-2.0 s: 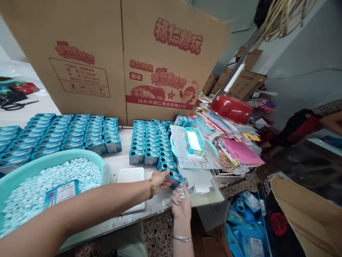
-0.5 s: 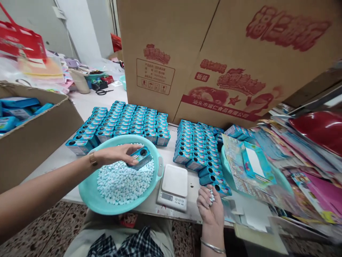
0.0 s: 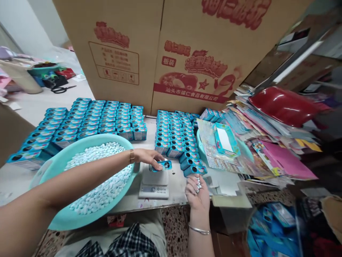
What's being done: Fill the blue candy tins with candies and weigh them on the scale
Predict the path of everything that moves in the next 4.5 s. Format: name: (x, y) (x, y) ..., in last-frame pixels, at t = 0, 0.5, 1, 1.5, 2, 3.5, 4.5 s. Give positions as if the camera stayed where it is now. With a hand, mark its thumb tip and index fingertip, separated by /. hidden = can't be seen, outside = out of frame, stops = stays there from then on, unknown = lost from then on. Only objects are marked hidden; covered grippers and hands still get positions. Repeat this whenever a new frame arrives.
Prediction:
blue candy tin: (161, 166) (159, 162) (159, 162) (160, 163) (112, 143) (158, 165) (156, 161)
handful of pale blue candies: (198, 185) (197, 181) (192, 169) (185, 166) (124, 161) (193, 177) (176, 151)
left hand: (164, 172)/(168, 168) (152, 157)/(155, 145) (149, 165)/(151, 145) (157, 167)/(160, 159) (106, 159)/(124, 156) (161, 177)/(150, 144) (153, 168)/(154, 147)
right hand: (198, 176)/(199, 178) (196, 173)/(198, 175) (192, 162)/(193, 164) (190, 156)/(190, 158) (128, 150)/(126, 148) (196, 168)/(197, 168) (179, 141)/(178, 144)

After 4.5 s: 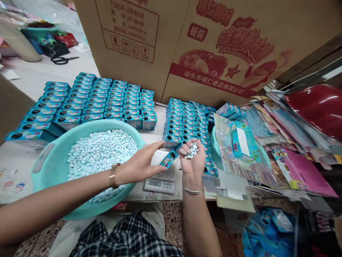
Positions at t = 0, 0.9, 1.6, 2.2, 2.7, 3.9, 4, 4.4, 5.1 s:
handful of pale blue candies: (192, 151) (188, 148) (214, 171) (187, 156) (187, 157) (192, 181) (192, 178) hidden hidden
left hand: (166, 168)/(168, 143) (175, 163)/(177, 146) (156, 150)/(169, 140) (158, 154)/(165, 137) (157, 154)/(164, 138) (158, 154)/(165, 140) (159, 155)/(167, 141) (155, 156)/(161, 141) (149, 158)/(155, 143)
right hand: (197, 139)/(196, 143) (193, 136)/(191, 139) (218, 159)/(216, 162) (180, 151)/(175, 148) (180, 152)/(176, 149) (194, 168)/(189, 168) (187, 171)/(183, 169) (180, 171)/(177, 169) (187, 160)/(183, 156)

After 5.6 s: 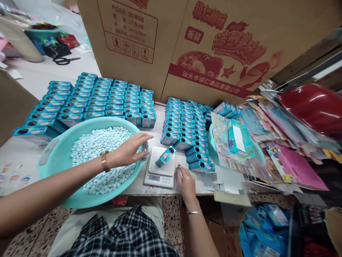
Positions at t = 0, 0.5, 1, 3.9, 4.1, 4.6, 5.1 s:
blue candy tin: (166, 156) (166, 156) (186, 168) hidden (198, 178) stops
blue candy tin: hidden hidden hidden (4, 141) (96, 153) (47, 124) (75, 139)
blue candy tin: hidden hidden hidden outside (83, 183) (48, 140) (77, 150)
handful of pale blue candies: (181, 173) (195, 183) (213, 195) (118, 149) hidden hidden hidden
left hand: (148, 152)/(154, 138) (159, 151)/(176, 154) (186, 176)/(187, 165) (11, 197)/outside (81, 181)/(71, 143) (54, 137)/(30, 115) unknown
right hand: (179, 171)/(177, 167) (179, 172)/(178, 174) (216, 187)/(214, 192) (113, 136)/(118, 142) (109, 134)/(113, 141) (90, 193)/(86, 185) (99, 151)/(94, 148)

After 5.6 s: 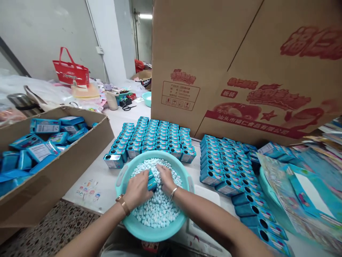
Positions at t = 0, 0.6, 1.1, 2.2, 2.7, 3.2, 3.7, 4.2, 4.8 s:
blue candy tin: (150, 176) (149, 165) (150, 165) (149, 175) (144, 182) (152, 183) (148, 167) (151, 171) (155, 173)
blue candy tin: (152, 185) (150, 176) (151, 176) (150, 186) (143, 194) (153, 190) (150, 176) (152, 180) (155, 183)
left hand: (149, 189)/(149, 174) (156, 180)/(145, 163) (155, 182)/(148, 164) (153, 191)/(147, 169) (141, 199)/(142, 176) (149, 195)/(149, 181) (155, 180)/(148, 163) (154, 182)/(151, 164) (154, 188)/(151, 168)
right hand: (157, 163)/(155, 166) (160, 151)/(160, 153) (159, 154)/(158, 156) (171, 158)/(167, 161) (160, 184)/(160, 170) (157, 167)/(155, 169) (159, 154)/(158, 156) (161, 153)/(157, 157) (174, 152)/(168, 157)

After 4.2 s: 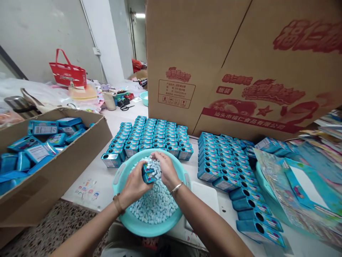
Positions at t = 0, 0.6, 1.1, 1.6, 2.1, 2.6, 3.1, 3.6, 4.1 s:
blue candy tin: (148, 169) (152, 171) (148, 175) (150, 178) (175, 177) (220, 184) (210, 192) (210, 195) (210, 195)
blue candy tin: (149, 177) (152, 180) (145, 185) (145, 189) (167, 185) (223, 197) (215, 207) (201, 223) (132, 186)
left hand: (150, 180)/(147, 162) (151, 185)/(148, 165) (148, 193)/(145, 168) (149, 197)/(148, 170) (172, 190)/(174, 168) (225, 206)/(229, 191) (220, 214)/(217, 198) (205, 228)/(202, 205) (139, 186)/(129, 173)
right hand: (157, 151)/(154, 154) (170, 149)/(164, 154) (174, 159)/(163, 161) (183, 175)/(177, 171) (170, 197)/(164, 185) (242, 200)/(240, 199) (247, 201)/(244, 201) (243, 191)/(239, 186) (147, 210)/(149, 197)

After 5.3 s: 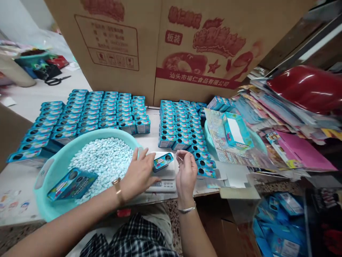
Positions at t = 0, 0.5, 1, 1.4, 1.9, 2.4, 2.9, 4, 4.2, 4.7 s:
blue candy tin: (163, 161) (178, 163) (173, 158) (166, 159) (164, 160) stops
left hand: (158, 175)/(157, 158) (174, 164)/(181, 160) (168, 162)/(173, 155) (162, 166)/(163, 150) (104, 173)/(95, 154) (103, 181)/(98, 167) (104, 182)/(101, 168) (114, 183)/(113, 169) (114, 183)/(113, 169) (112, 181)/(111, 167)
right hand: (188, 154)/(180, 154) (188, 149)/(182, 150) (185, 153)/(186, 152) (192, 151)/(193, 150) (194, 154)/(189, 156) (172, 155)/(172, 158) (192, 141)/(190, 145) (172, 149)/(169, 144) (169, 151)/(165, 148) (204, 142)/(208, 141)

